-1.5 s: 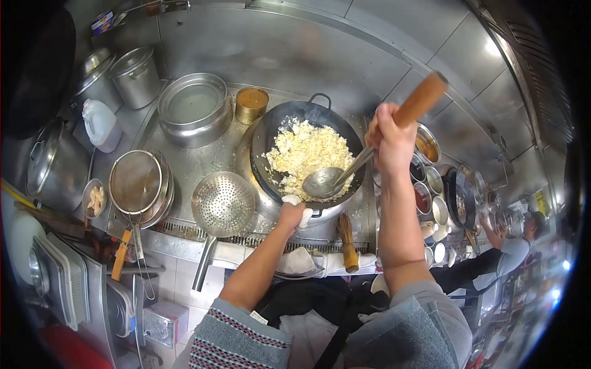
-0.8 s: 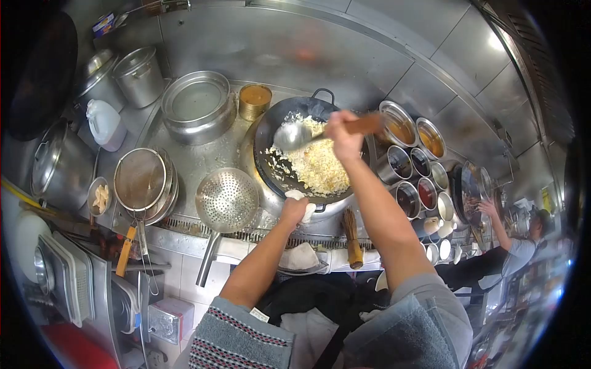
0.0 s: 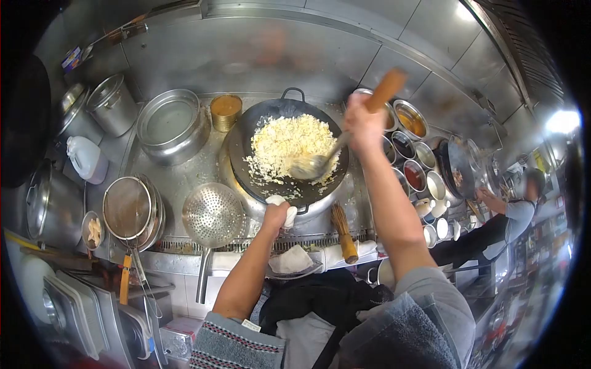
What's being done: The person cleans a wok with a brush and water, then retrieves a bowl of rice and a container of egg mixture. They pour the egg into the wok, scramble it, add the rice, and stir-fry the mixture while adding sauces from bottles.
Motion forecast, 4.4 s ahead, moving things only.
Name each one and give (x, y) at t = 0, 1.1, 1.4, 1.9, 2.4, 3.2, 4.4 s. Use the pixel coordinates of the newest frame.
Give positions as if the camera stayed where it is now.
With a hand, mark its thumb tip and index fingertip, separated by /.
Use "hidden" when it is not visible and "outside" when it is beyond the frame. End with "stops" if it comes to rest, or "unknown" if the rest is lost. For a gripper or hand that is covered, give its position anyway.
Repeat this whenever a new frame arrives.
black wok with egg fried rice: (288, 152) (288, 151) (286, 153) (284, 154) (287, 152) (289, 168) (288, 154)
steel ladle with wooden handle: (344, 140) (352, 131) (355, 111) (339, 118) (309, 128) (406, 149) (330, 127)
bunched white cloth: (284, 208) (282, 210) (279, 209) (279, 207) (283, 211) (288, 232) (249, 251)
left hand: (286, 201)/(287, 207) (288, 201)/(288, 208) (284, 201)/(280, 206) (286, 201)/(281, 206) (287, 201)/(290, 204) (290, 224)/(291, 224) (250, 240)/(254, 239)
right hand: (352, 97)/(353, 107) (349, 105)/(351, 119) (349, 88)/(349, 98) (322, 81)/(328, 94) (321, 89)/(325, 99) (438, 89)/(432, 102) (338, 76)/(340, 89)

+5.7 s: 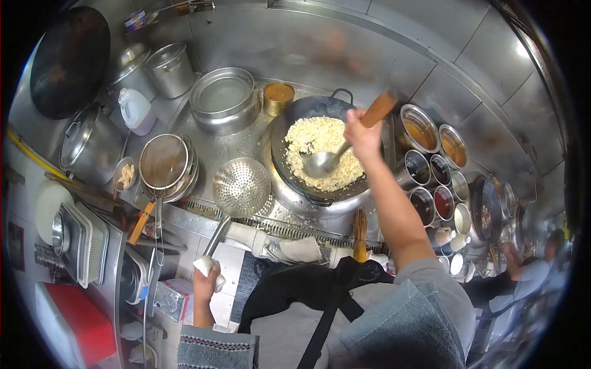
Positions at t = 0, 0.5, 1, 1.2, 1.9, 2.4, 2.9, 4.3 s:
black wok with egg fried rice: (324, 149) (324, 149) (324, 149) (324, 149) (328, 143) (325, 145) (326, 144) (319, 167)
steel ladle with wooden handle: (348, 143) (378, 134) (383, 134) (407, 136) (402, 125) (349, 122) (345, 153) (386, 125)
bunched white cloth: (210, 271) (210, 275) (244, 256) (279, 230) (307, 195) (306, 195) (305, 196) (301, 236)
left hand: (217, 266)/(212, 259) (218, 272)/(215, 263) (253, 255)/(253, 246) (285, 223)/(286, 222) (310, 191)/(307, 187) (307, 188)/(298, 184) (311, 188)/(311, 191) (308, 225)/(308, 220)
right hand: (353, 103)/(358, 119) (377, 93)/(379, 108) (404, 98)/(403, 108) (423, 100)/(422, 111) (415, 97)/(414, 108) (334, 99)/(342, 109) (354, 132)/(358, 144) (411, 80)/(410, 93)

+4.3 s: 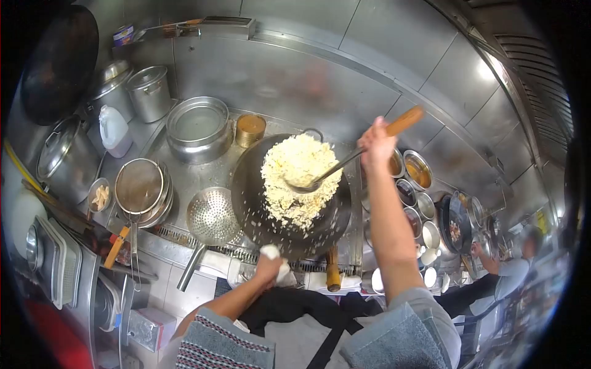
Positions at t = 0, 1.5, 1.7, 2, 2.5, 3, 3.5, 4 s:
black wok with egg fried rice: (291, 196) (301, 178) stops
steel ladle with wooden handle: (354, 155) (368, 153) (343, 155) (352, 160) (350, 147) (326, 169) (361, 162) (333, 169)
bunched white cloth: (276, 261) (194, 293) (204, 285) (218, 281) (245, 274) (251, 268) (273, 237) (284, 225)
left hand: (282, 250)/(282, 245) (203, 286)/(197, 276) (211, 280)/(206, 270) (226, 277)/(224, 269) (252, 270)/(249, 269) (258, 264)/(256, 262) (271, 223)/(276, 227) (289, 220)/(289, 220)
right hand: (377, 113)/(376, 125) (371, 128)/(373, 136) (347, 124)/(351, 130) (369, 124)/(371, 132) (350, 119)/(353, 126) (313, 145)/(320, 153) (361, 120)/(364, 128) (330, 142)/(335, 151)

